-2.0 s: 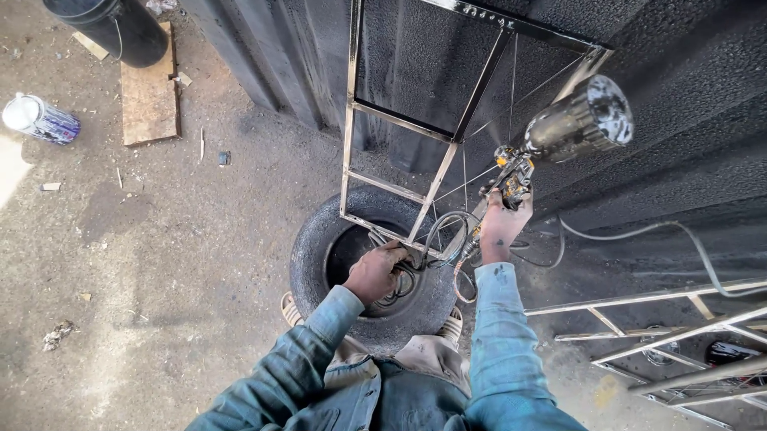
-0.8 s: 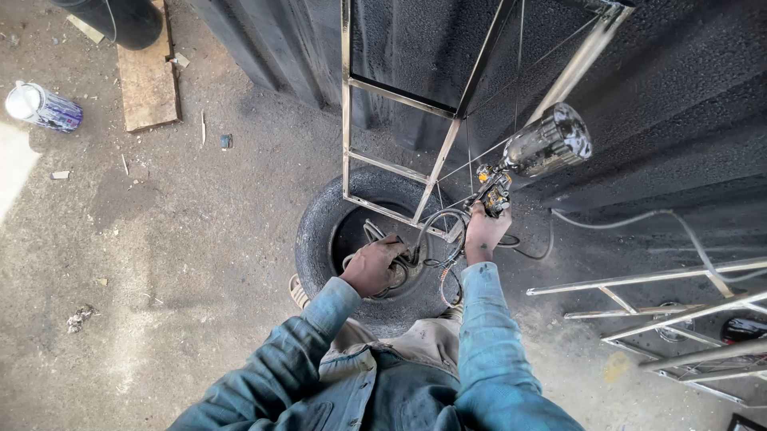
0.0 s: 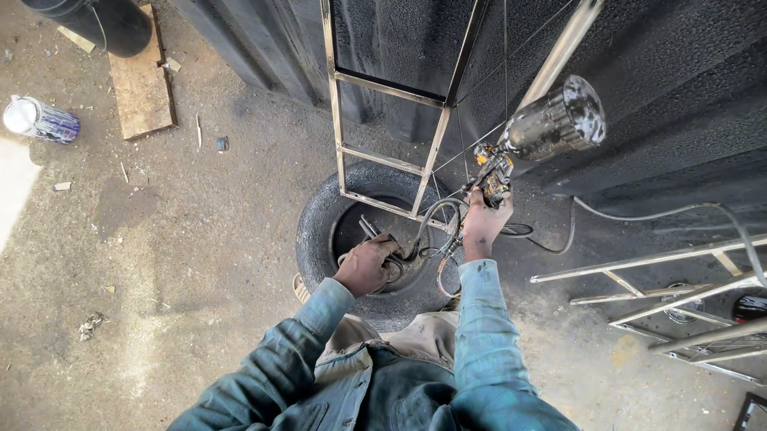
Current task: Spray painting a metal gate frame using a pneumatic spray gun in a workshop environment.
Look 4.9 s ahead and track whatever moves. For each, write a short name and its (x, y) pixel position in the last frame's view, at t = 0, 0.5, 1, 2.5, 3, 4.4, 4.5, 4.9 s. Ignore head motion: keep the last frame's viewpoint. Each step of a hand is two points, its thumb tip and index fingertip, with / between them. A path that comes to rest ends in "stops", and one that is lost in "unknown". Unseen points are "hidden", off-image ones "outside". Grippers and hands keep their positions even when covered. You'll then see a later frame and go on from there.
paint spray gun with cup: (518, 146) (519, 167) (514, 171) (544, 207) (558, 193) (535, 212) (533, 208) (516, 208)
coiled black air hose: (407, 254) (400, 261) (393, 263) (421, 283) (424, 289) (429, 299) (428, 298) (423, 291)
left hand: (390, 268)/(399, 255) (387, 272)/(397, 261) (374, 274)/(390, 262) (403, 292)/(417, 288) (405, 298)/(422, 295) (412, 299)/(427, 291) stops
right hand: (474, 189)/(492, 180) (476, 202)/(497, 192) (470, 204)/(489, 197) (498, 253)/(520, 243) (508, 237)/(542, 221) (488, 244)/(514, 245) (485, 240)/(506, 233) (479, 242)/(492, 239)

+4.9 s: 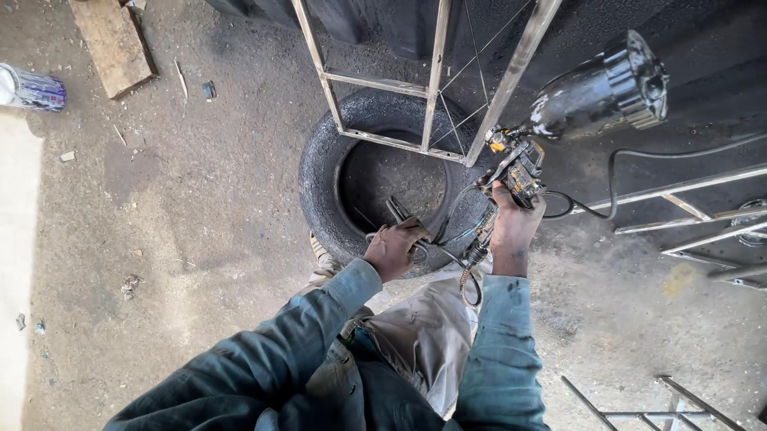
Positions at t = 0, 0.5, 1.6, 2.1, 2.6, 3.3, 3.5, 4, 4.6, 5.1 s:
paint spray gun with cup: (545, 128) (542, 127) (530, 109) (496, 133) (520, 100) (500, 137) (492, 143) (485, 147) (528, 125) (493, 156)
coiled black air hose: (429, 244) (426, 243) (420, 234) (420, 239) (421, 237) (419, 238) (422, 243) (425, 245) (425, 229) (431, 235)
right hand: (495, 179)/(512, 174) (487, 182)/(506, 174) (481, 167)/(513, 161) (469, 191)/(494, 179) (473, 163)/(506, 150) (465, 187)/(489, 174) (462, 194)/(486, 188) (464, 205)/(476, 201) (474, 174)/(498, 167) (471, 206)/(484, 204)

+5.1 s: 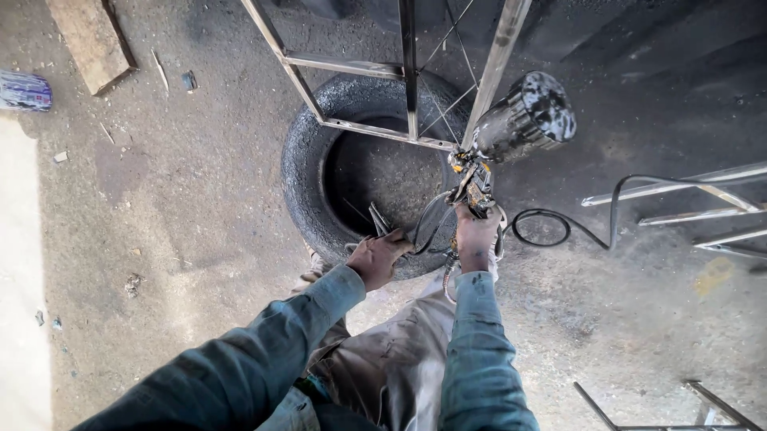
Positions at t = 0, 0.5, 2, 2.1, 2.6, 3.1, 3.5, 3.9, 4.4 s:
paint spray gun with cup: (489, 148) (497, 158) (472, 178) (478, 176) (501, 186) (485, 184) (515, 171) (511, 176) (487, 150)
right hand: (463, 208)/(479, 206) (457, 204)/(488, 203) (437, 219)/(456, 219) (437, 221)/(455, 220) (452, 218)/(459, 224) (440, 224)/(454, 226) (455, 208)/(477, 216) (460, 208)/(471, 210) (439, 194)/(458, 196)

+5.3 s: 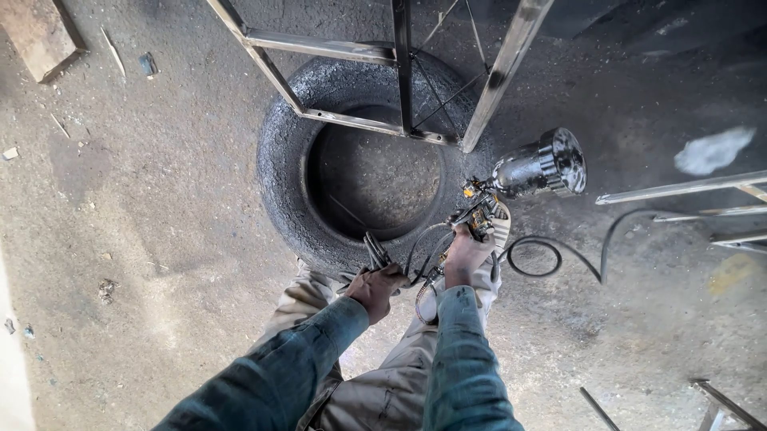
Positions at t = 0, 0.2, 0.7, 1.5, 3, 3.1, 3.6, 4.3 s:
paint spray gun with cup: (501, 187) (492, 178) (495, 189) (479, 182) outside (726, 173) (566, 200) (603, 175)
coiled black air hose: (404, 274) (398, 271) (395, 273) (406, 277) (445, 290) (444, 288) (443, 293) (454, 285)
left hand: (391, 291)/(408, 287) (384, 288)/(400, 284) (374, 292)/(395, 287) (385, 296)/(407, 291) (423, 312)/(441, 296) (423, 312)/(441, 298) (423, 314)/(441, 302) (433, 306)/(451, 294)
right hand: (452, 223)/(467, 219) (446, 227)/(466, 228) (449, 227)/(466, 220) (438, 232)/(450, 223) (610, 226)/(690, 200) (583, 230)/(602, 205) (516, 243)/(512, 248) (542, 239)/(541, 226)

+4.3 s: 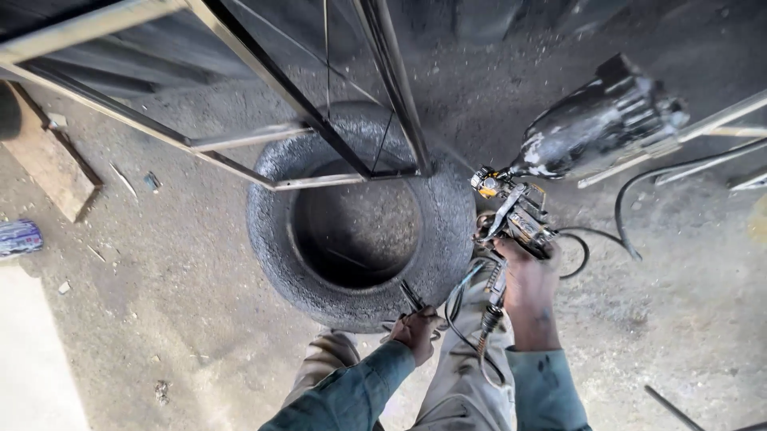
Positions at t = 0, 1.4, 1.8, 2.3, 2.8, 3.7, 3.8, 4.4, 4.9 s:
paint spray gun with cup: (539, 171) hidden hidden hidden (561, 124) (511, 143) (471, 115) (130, 149) outside
coiled black air hose: (446, 315) (483, 284) (487, 304) (476, 308) (474, 312) (406, 341) (411, 349) (381, 383) (355, 326)
left hand: (429, 342)/(445, 325) (470, 324)/(479, 291) (474, 338)/(483, 305) (466, 331)/(470, 306) (474, 335)/(465, 330) (397, 360)/(420, 347) (392, 378)/(422, 362) (353, 415)/(395, 405) (313, 354)/(364, 344)
right hand: (504, 249)/(498, 237) outside unknown

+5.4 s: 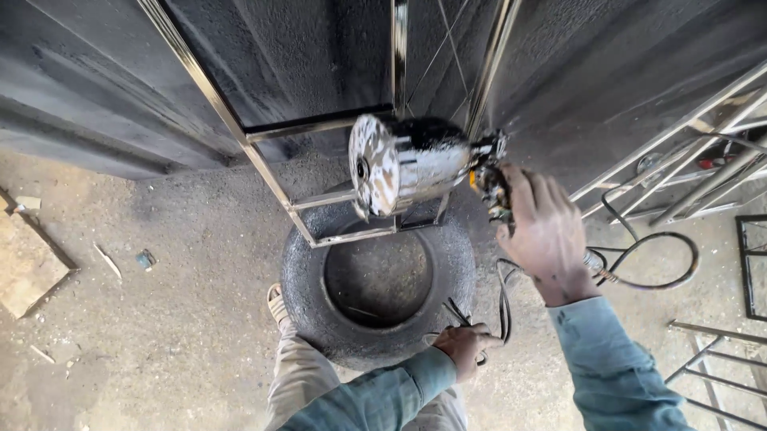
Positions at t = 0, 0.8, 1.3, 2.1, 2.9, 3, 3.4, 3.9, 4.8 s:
paint spray gun with cup: (449, 165) (421, 245) (413, 241) (426, 119) (402, 106) (442, 92) (602, 48) (575, 132) (573, 114)
coiled black air hose: (491, 333) (461, 361) (458, 357) (474, 330) (460, 321) (456, 321) (428, 318) (419, 324) (393, 318)
left hand: (471, 359)/(502, 339) (451, 393)/(472, 375) (445, 383)/(471, 366) (462, 357)/(483, 342) (457, 360)/(474, 335) (459, 369)/(467, 338) (421, 358)/(447, 337) (412, 356)/(420, 344) (386, 346)/(399, 330)
right hand: (511, 207)/(512, 169) (446, 276)/(447, 252) (443, 278)/(445, 253) (479, 181)/(478, 131) (454, 200)/(445, 148) (463, 195)/(463, 160) (513, 138)/(527, 118) (505, 179)/(517, 169) (504, 168)/(523, 147)

